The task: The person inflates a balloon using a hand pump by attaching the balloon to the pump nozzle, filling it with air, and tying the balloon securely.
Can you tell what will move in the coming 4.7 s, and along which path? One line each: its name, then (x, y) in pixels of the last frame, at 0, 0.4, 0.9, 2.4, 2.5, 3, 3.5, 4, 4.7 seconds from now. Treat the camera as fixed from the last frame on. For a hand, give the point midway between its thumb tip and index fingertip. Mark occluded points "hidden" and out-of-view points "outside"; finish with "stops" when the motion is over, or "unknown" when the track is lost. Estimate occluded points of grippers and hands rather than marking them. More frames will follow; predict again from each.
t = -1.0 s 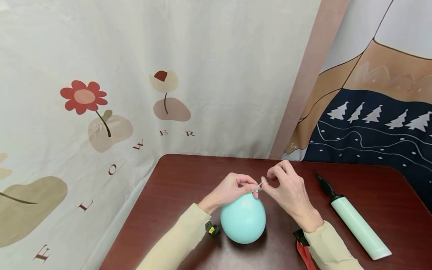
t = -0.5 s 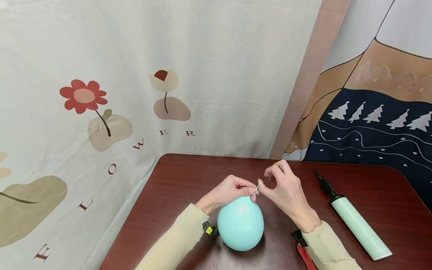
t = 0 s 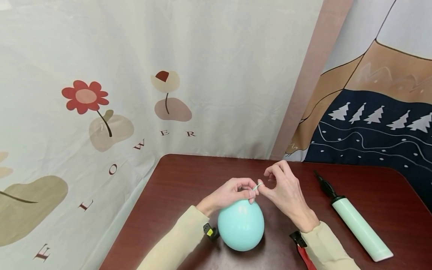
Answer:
turquoise inflated balloon: (241, 225) (249, 223) (242, 222) (239, 228) (239, 229) (239, 228) (245, 223) (245, 225) (246, 221)
left hand: (250, 194) (251, 187) (250, 191) (245, 191) (246, 194) (247, 197) (248, 189) (249, 188) (249, 186)

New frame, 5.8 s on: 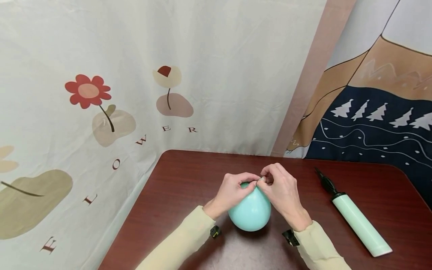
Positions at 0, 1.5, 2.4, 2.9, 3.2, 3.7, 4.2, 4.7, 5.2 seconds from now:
turquoise inflated balloon: (250, 210) (243, 199) (239, 189) (243, 188) (249, 193) (250, 194) (257, 197) (254, 194) (253, 185)
left hand: (253, 181) (251, 190) (248, 187) (245, 185) (240, 184) (243, 186) (240, 181) (235, 174) (235, 176)
right hand: (258, 179) (251, 186) (253, 186) (255, 187) (256, 188) (253, 190) (257, 182) (255, 189) (257, 180)

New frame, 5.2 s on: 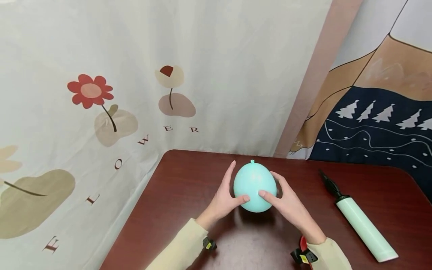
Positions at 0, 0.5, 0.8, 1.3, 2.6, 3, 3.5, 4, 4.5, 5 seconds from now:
turquoise inflated balloon: (255, 187) (242, 186) (220, 173) (211, 168) (202, 163) (197, 157) stops
red balloon: (304, 245) (304, 245) (304, 245) (304, 245) (304, 245) (311, 259) (310, 249) (281, 202) (277, 193) (278, 194)
left hand: (237, 178) (230, 180) (210, 164) (200, 157) (207, 169) (224, 184) (234, 191) (258, 191) (272, 199) (269, 200)
right hand: (259, 181) (262, 181) (269, 181) (276, 182) (295, 217) (300, 239) (298, 228) (279, 189) (270, 178) (265, 177)

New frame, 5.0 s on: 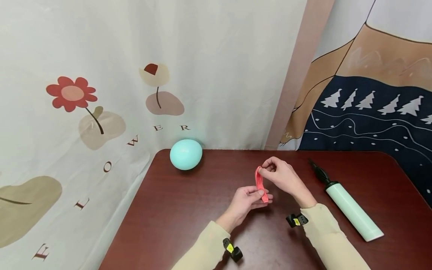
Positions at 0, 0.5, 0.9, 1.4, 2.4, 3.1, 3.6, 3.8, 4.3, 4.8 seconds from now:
red balloon: (261, 184) (250, 186) (243, 182) (246, 179) (244, 178) (240, 175) stops
mint green hand pump: (348, 205) (348, 205) (348, 205) (347, 202) (322, 206) (295, 216) (293, 215) (291, 214) (286, 214) (281, 212)
left hand: (261, 193) (248, 186) (239, 178) (241, 175) (239, 173) (235, 171) (238, 171) (239, 171) stops
right hand: (256, 170) (282, 171) (325, 181) (338, 197) (313, 202) (288, 219) (285, 217) (284, 216) (278, 214) (271, 213)

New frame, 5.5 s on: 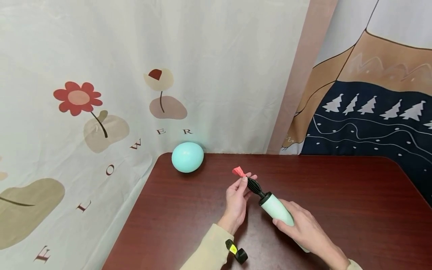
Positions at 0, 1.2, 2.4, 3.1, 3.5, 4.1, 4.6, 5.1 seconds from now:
red balloon: (239, 172) (239, 170) (234, 168) (228, 170) (221, 168) (219, 170) (203, 161) (200, 156)
mint green hand pump: (279, 212) (278, 211) (275, 209) (270, 212) (262, 208) (260, 208) (258, 212) (263, 216)
left hand: (243, 175) (235, 178) (238, 169) (233, 174) (226, 168) (222, 171) (214, 169) (208, 166)
right hand: (268, 211) (268, 209) (265, 208) (260, 210) (257, 215) (256, 216) (256, 219) (265, 227)

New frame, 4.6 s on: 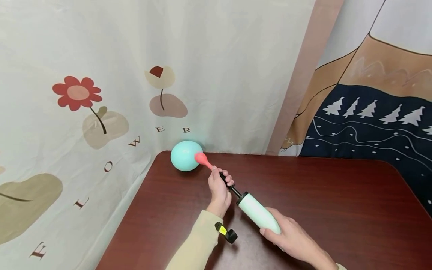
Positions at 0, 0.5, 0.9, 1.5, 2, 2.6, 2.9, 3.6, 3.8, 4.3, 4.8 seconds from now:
red balloon: (203, 160) (199, 155) (205, 154) (211, 158) (212, 171) (211, 164) (210, 168) (199, 154) (207, 154) (199, 158) (194, 157)
mint green hand pump: (257, 212) (261, 217) (259, 215) (260, 211) (260, 215) (256, 213) (254, 213) (260, 221) (255, 216) (256, 212) (265, 221)
left hand: (214, 169) (207, 165) (215, 167) (214, 164) (218, 163) (221, 175) (216, 171) (211, 164) (219, 167) (212, 167) (206, 166)
right hand: (254, 219) (263, 227) (257, 226) (257, 220) (257, 224) (253, 222) (252, 223) (261, 234) (253, 226) (258, 225) (270, 236)

